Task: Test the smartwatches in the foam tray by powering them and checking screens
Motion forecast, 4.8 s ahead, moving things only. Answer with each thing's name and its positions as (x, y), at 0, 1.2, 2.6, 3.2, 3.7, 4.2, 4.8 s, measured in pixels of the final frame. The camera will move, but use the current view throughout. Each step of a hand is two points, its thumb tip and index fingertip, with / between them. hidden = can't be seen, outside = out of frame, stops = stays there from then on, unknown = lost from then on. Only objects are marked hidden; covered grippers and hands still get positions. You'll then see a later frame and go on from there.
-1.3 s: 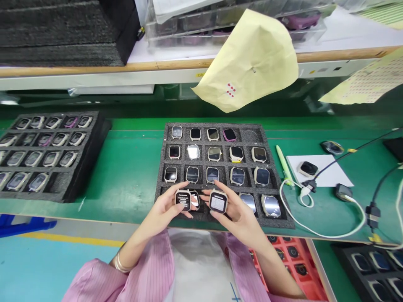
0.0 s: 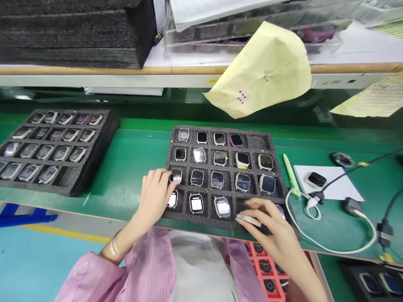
silver square smartwatch: (176, 175) (187, 202) (187, 202) (184, 203) (192, 198) (193, 201) (189, 206)
silver square smartwatch: (249, 219) (234, 207) (235, 211) (240, 215) (229, 205) (231, 207) (230, 211)
left hand: (178, 182)/(174, 176) (200, 203)/(199, 186) (196, 205)/(195, 189) (193, 206)/(191, 186) (191, 200)/(195, 185) (192, 202)/(197, 186) (196, 211)/(198, 196)
right hand: (242, 217)/(242, 215) (241, 203)/(225, 190) (238, 211)/(224, 193) (245, 215)/(231, 195) (232, 204)/(224, 182) (230, 206)/(224, 187) (231, 214)/(224, 195)

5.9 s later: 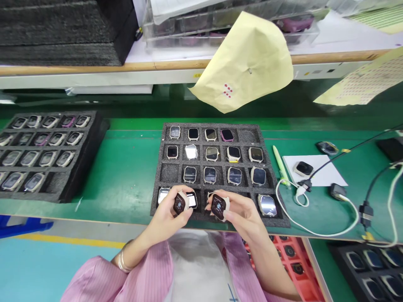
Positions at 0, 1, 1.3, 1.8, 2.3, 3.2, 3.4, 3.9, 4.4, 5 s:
silver square smartwatch: (220, 206) (224, 203) (220, 199) (219, 202) (214, 201) (216, 209) (218, 209) (220, 209) (223, 209) (218, 200)
left hand: (189, 209)/(191, 193) (188, 203)/(186, 184) (184, 199)/(189, 182) (187, 202)/(193, 186) (192, 206)/(191, 188) (192, 211)/(194, 197) (192, 211)/(194, 197) (191, 212)/(193, 196) (188, 209)/(188, 193) (185, 201)/(190, 183)
right hand: (223, 210)/(215, 191) (228, 206)/(219, 186) (224, 200)/(216, 180) (220, 199)/(215, 182) (222, 200)/(214, 180) (220, 213)/(211, 193) (222, 212)/(213, 193) (225, 213)/(214, 193) (229, 213)/(218, 193) (222, 202)/(215, 181)

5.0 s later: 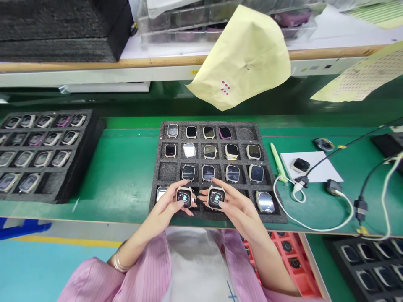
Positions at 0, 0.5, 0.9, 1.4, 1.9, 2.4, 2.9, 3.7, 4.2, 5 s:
silver square smartwatch: (216, 198) (216, 199) (212, 198) (213, 207) (214, 208) (216, 209) (217, 207) (215, 198) (216, 199) (213, 208)
left hand: (183, 199)/(188, 181) (184, 199)/(191, 183) (192, 206)/(190, 184) (191, 210)/(192, 195) (189, 210)/(193, 196) (189, 208)/(190, 195) (187, 206)/(188, 191) (184, 197)/(190, 180) (187, 201)/(193, 182) (190, 210)/(191, 196)
right hand: (220, 200)/(213, 178) (218, 199)/(212, 180) (219, 199)/(213, 177) (217, 213)/(211, 193) (218, 213)/(212, 195) (220, 215)/(213, 196) (221, 211)/(215, 194) (219, 198)/(213, 177) (218, 197)/(213, 179) (216, 216)/(212, 195)

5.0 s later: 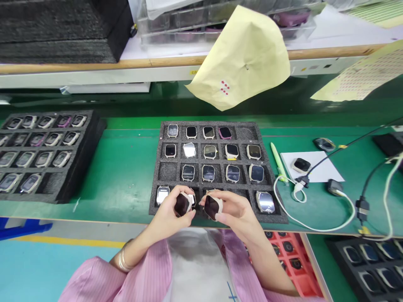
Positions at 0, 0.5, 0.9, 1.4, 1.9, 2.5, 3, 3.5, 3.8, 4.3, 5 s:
left hand: (190, 210)/(191, 196) (189, 211)/(191, 199) (188, 210)/(191, 198) (188, 211)/(192, 199) (187, 205)/(187, 193) (187, 207)/(187, 196) (190, 203)/(190, 183) (185, 202)/(193, 183) (189, 206)/(192, 184) (189, 212)/(189, 200) (189, 208)/(190, 195)
right hand: (216, 215)/(212, 194) (216, 216)/(212, 196) (214, 216)/(210, 196) (216, 217)/(212, 196) (214, 212)/(211, 194) (223, 216)/(219, 197) (217, 203)/(210, 183) (217, 199)/(211, 179) (217, 200)/(212, 179) (215, 213)/(210, 193) (214, 215)/(209, 195)

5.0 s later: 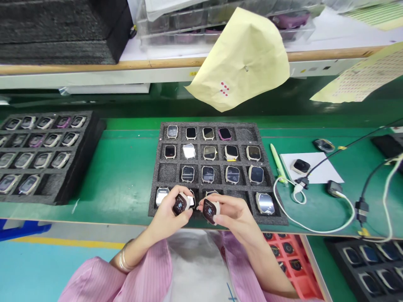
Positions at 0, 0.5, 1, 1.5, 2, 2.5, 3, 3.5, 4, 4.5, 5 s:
silver square smartwatch: (181, 204) (181, 205) (182, 205) (182, 204) (180, 203) (180, 200) (186, 199) (186, 201) (182, 204) (186, 195) (180, 237)
silver square smartwatch: (211, 211) (213, 207) (214, 210) (214, 208) (214, 208) (215, 205) (214, 198) (214, 201) (212, 206) (217, 201) (215, 254)
left hand: (188, 210)/(190, 197) (189, 210)/(191, 199) (189, 209)/(190, 198) (188, 208)/(190, 198) (188, 206)/(187, 196) (191, 205)/(188, 190) (185, 198)/(192, 185) (186, 203)/(192, 186) (190, 210)/(190, 198) (197, 199)/(194, 184) (189, 244)/(192, 229)
right hand: (214, 217)/(208, 197) (216, 212)/(211, 194) (217, 214)/(212, 196) (215, 212)/(212, 196) (216, 213)/(212, 195) (218, 206)/(212, 189) (217, 197)/(211, 179) (215, 199)/(211, 181) (215, 210)/(211, 190) (223, 205)/(216, 188) (220, 264)/(213, 232)

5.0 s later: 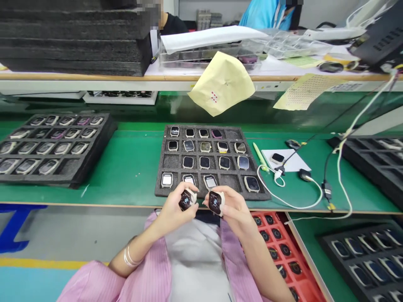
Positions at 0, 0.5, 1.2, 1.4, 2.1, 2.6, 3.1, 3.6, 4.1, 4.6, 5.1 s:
silver square smartwatch: (187, 200) (176, 237) (201, 183) (201, 181) (200, 181) (199, 177) (198, 177) (199, 177) (197, 175) (183, 162) (168, 170)
silver square smartwatch: (216, 202) (213, 248) (223, 181) (223, 177) (220, 180) (219, 180) (221, 181) (223, 180) (240, 181) stops
silver square smartwatch: (252, 184) (252, 184) (252, 184) (252, 184) (252, 184) (252, 184) (252, 184) (252, 184) (252, 184) (253, 184) (253, 196)
black foam watch tray: (208, 161) (208, 161) (208, 161) (208, 161) (208, 161) (208, 161) (208, 161) (208, 161) (208, 161) (208, 161) (206, 173)
left hand: (195, 205)/(196, 192) (186, 242)/(187, 226) (207, 187)/(209, 175) (207, 184)/(209, 174) (205, 185)/(207, 174) (198, 175)/(203, 168) (197, 176)/(202, 167) (201, 175)/(203, 167) (202, 172)/(202, 167) (183, 158)/(186, 153) (172, 167)/(172, 165)
right hand: (220, 205)/(213, 190) (218, 263)/(211, 233) (228, 181)/(222, 170) (228, 176)/(222, 166) (223, 178)/(219, 168) (225, 174)/(217, 164) (224, 175)/(219, 167) (221, 184)/(223, 163) (237, 182)/(237, 171) (251, 179)/(250, 178) (249, 191)/(249, 188)

